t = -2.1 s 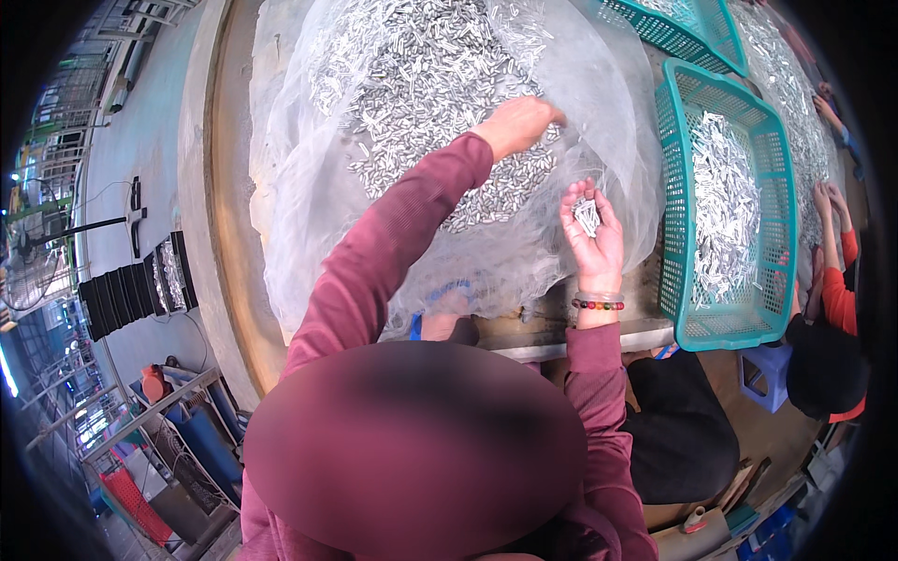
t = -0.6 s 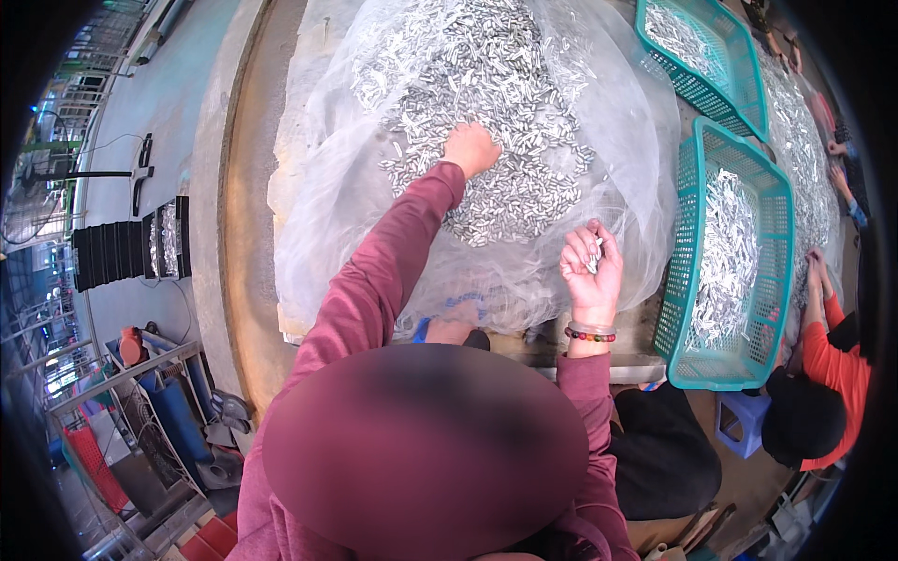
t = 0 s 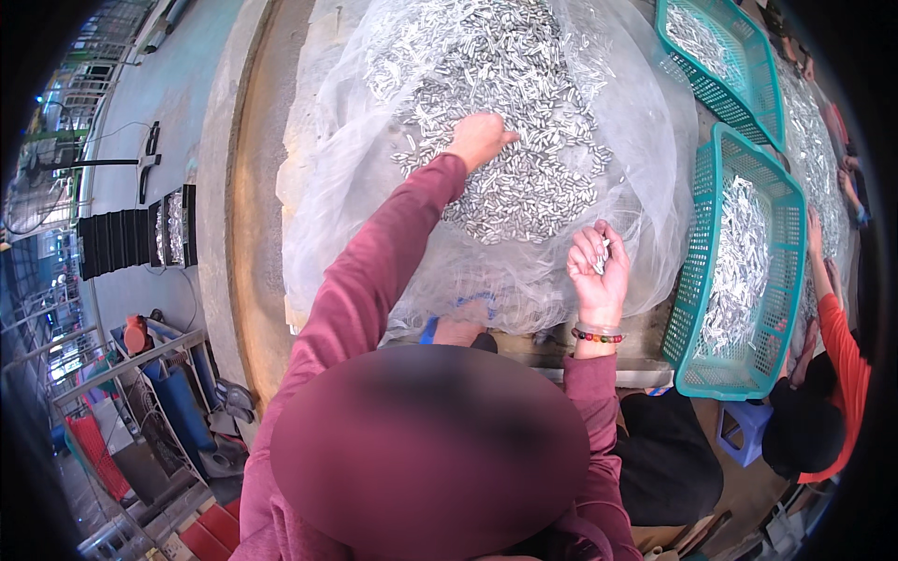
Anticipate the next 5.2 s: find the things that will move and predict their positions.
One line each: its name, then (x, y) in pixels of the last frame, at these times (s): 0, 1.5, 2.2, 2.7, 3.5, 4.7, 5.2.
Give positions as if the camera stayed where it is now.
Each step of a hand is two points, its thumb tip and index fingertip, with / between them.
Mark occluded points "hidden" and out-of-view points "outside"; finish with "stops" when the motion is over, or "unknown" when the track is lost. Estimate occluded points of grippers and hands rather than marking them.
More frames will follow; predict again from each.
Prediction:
left hand: (515, 140)/(493, 134) (587, 238)/(589, 210) (494, 149)/(491, 142) (427, 135)/(419, 138) (493, 143)/(492, 146) (494, 158)/(483, 156) (484, 126)/(477, 124)
right hand: (610, 227)/(607, 228) (601, 221)/(582, 200) (618, 230)/(610, 231) (620, 227)/(612, 229) (623, 229)/(614, 229) (610, 230)/(601, 231) (613, 231)/(607, 232)

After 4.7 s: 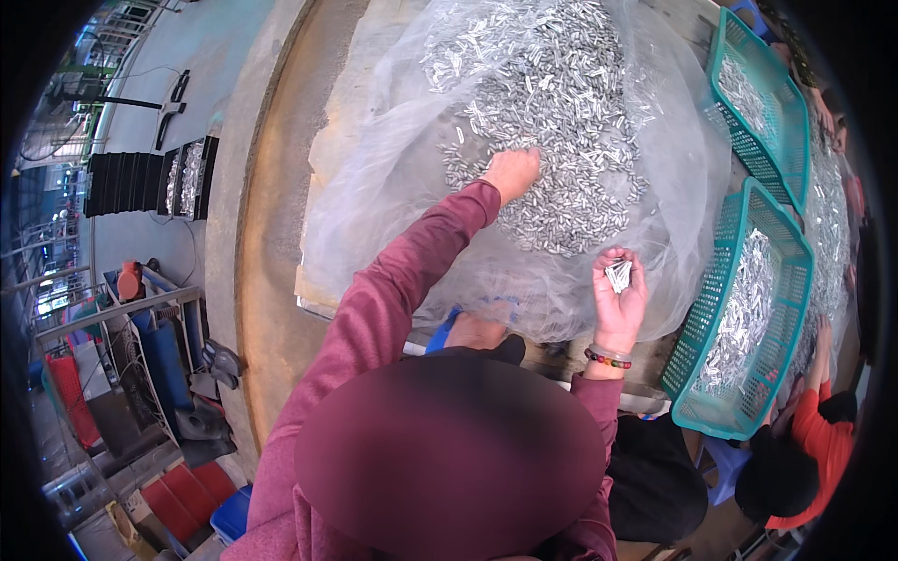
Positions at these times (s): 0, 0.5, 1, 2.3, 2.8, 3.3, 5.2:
left hand: (535, 167)/(525, 163) (536, 134)/(527, 131) (623, 256)/(637, 233) (533, 193)/(537, 179) (520, 174)/(524, 169) (529, 178)/(527, 171) (438, 125)/(441, 108)
right hand: (638, 257)/(631, 257) (641, 259)/(636, 259) (648, 260)/(644, 243) (642, 254)/(629, 234) (643, 256)/(632, 239) (633, 246)/(623, 241) (755, 390)/(773, 399)

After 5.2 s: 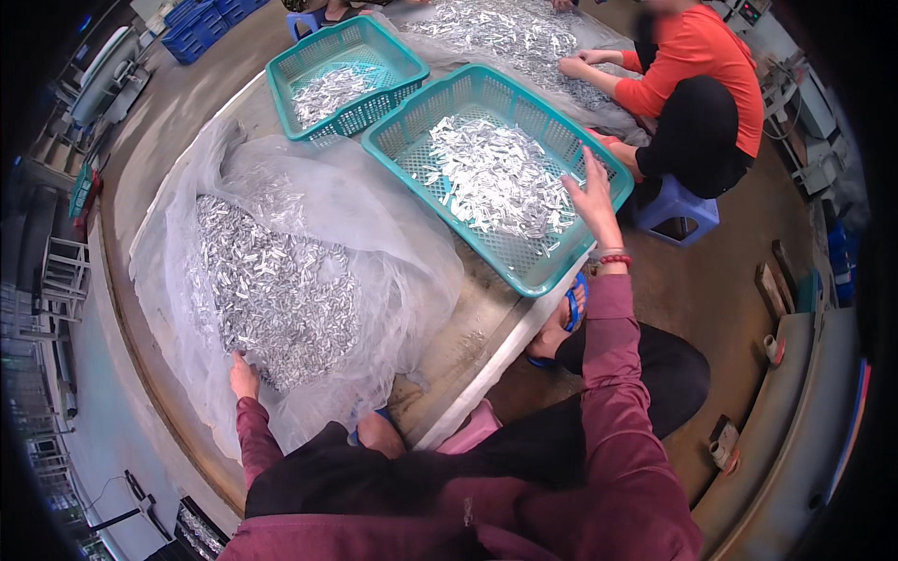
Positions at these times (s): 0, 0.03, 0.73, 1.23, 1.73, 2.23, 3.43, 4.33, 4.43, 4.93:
left hand: (252, 361)/(243, 350) (252, 364)/(243, 353) (418, 188)/(422, 168) (384, 290)/(385, 264) (410, 369)/(438, 354) (332, 363)/(304, 332) (294, 382)/(293, 352) (319, 283)/(319, 265) (313, 293)/(314, 279) (277, 320)/(274, 311)
right hand: (565, 172)/(586, 145) (566, 176)/(584, 151) (571, 208)/(574, 190) (568, 208)/(570, 187) (389, 202)/(360, 172) (426, 286)/(424, 277) (361, 324)/(359, 321) (331, 270)/(341, 265) (319, 257)/(320, 252) (327, 282)/(325, 281)

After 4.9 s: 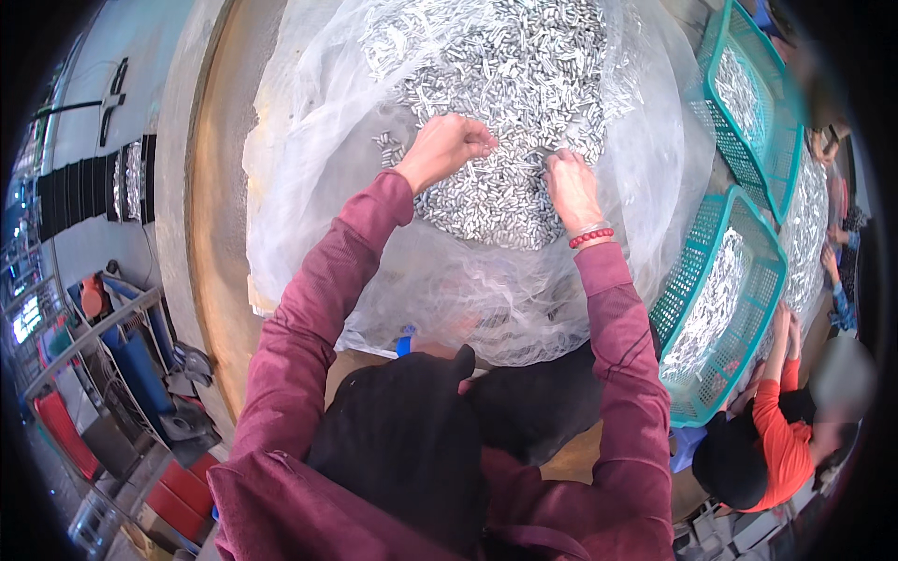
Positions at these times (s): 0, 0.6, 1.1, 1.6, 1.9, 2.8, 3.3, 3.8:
left hand: (489, 149)/(495, 135) (529, 150)/(520, 138) (507, 145)/(504, 132) (535, 142)/(529, 140) (562, 221)/(571, 212) (534, 172)/(535, 169) (532, 167)/(536, 166) (525, 152)/(516, 142)
right hand: (551, 172)/(551, 168) (732, 211)/(722, 198) (743, 421)/(751, 386) (659, 259)/(654, 249) (575, 209)/(553, 192) (610, 235)/(613, 228) (610, 234)/(611, 228) (623, 244)/(623, 233)

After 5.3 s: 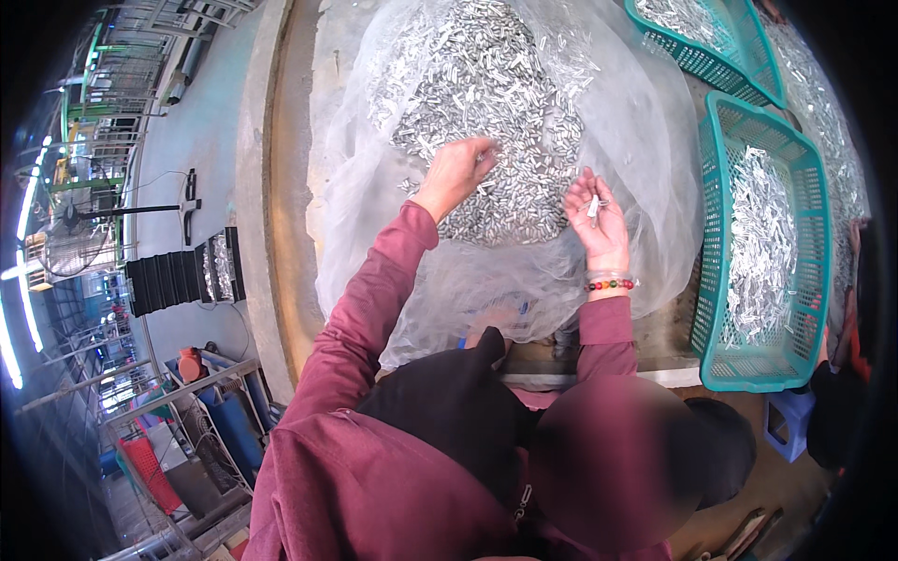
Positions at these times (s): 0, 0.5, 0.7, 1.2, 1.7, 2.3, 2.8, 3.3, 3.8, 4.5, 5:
small bunch of silver metal strips: (593, 206) (574, 200) hidden hidden hidden hidden (573, 160) (569, 156) (564, 152) (569, 171) (578, 163)
left hand: (499, 172)/(500, 159) (476, 169)/(468, 168) (457, 176)/(458, 173) (468, 184)/(460, 185) (468, 176)/(464, 188) (452, 154)/(450, 168) (412, 139)/(417, 154) (422, 145)/(423, 166) (472, 171)/(459, 170) (494, 162)/(502, 148) (460, 177)/(465, 175)
right hand: (600, 179)/(585, 172) (572, 173)/(553, 183) (541, 184)/(544, 191) (509, 159)/(516, 148) (515, 186)/(527, 175) (529, 169)/(533, 183) (569, 136)/(558, 144) (527, 168)/(531, 168) (588, 125)/(546, 118) (576, 146)/(556, 137) (577, 133)/(573, 149)

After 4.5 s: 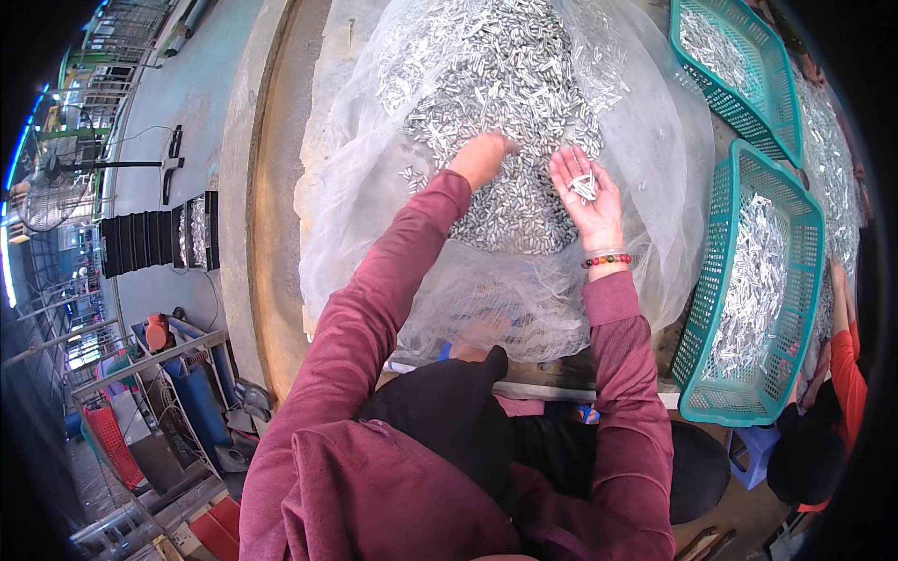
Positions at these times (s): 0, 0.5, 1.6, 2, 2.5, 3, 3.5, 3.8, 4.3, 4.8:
small bunch of silver metal strips: (582, 187) (598, 184) hidden hidden (633, 190) (609, 190) (584, 196) (619, 213) (616, 219) (584, 199)
left hand: (505, 164)/(516, 150) (468, 174)/(473, 172) (464, 174)/(470, 168) (487, 180)/(484, 173) (468, 158)/(472, 156) (478, 175)/(470, 176) (554, 178)/(558, 161) (412, 123)/(408, 120) (444, 125)/(426, 112) (512, 186)/(510, 163)
right hand: (594, 163)/(574, 150) (602, 154)/(596, 169) (504, 188)/(504, 179) (506, 196)/(513, 193) (643, 149)/(630, 167) (617, 163)/(603, 158) (594, 168)/(581, 170) (618, 171)/(622, 197) (621, 182)/(619, 206) (599, 161)/(593, 184)

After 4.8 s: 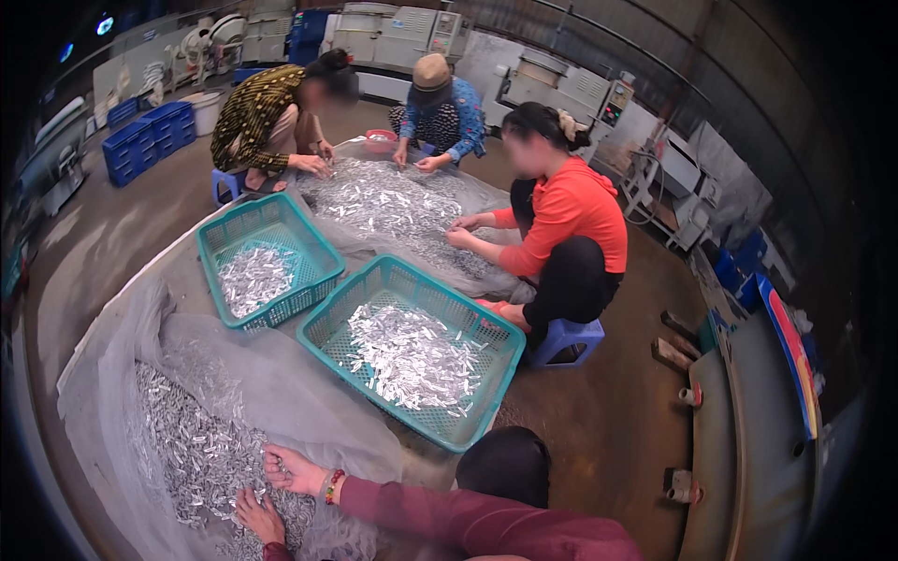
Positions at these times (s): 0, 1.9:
left hand: (264, 500)/(249, 490) (241, 499)/(245, 489)
right hand: (264, 444)/(275, 458) (279, 500)/(284, 492)

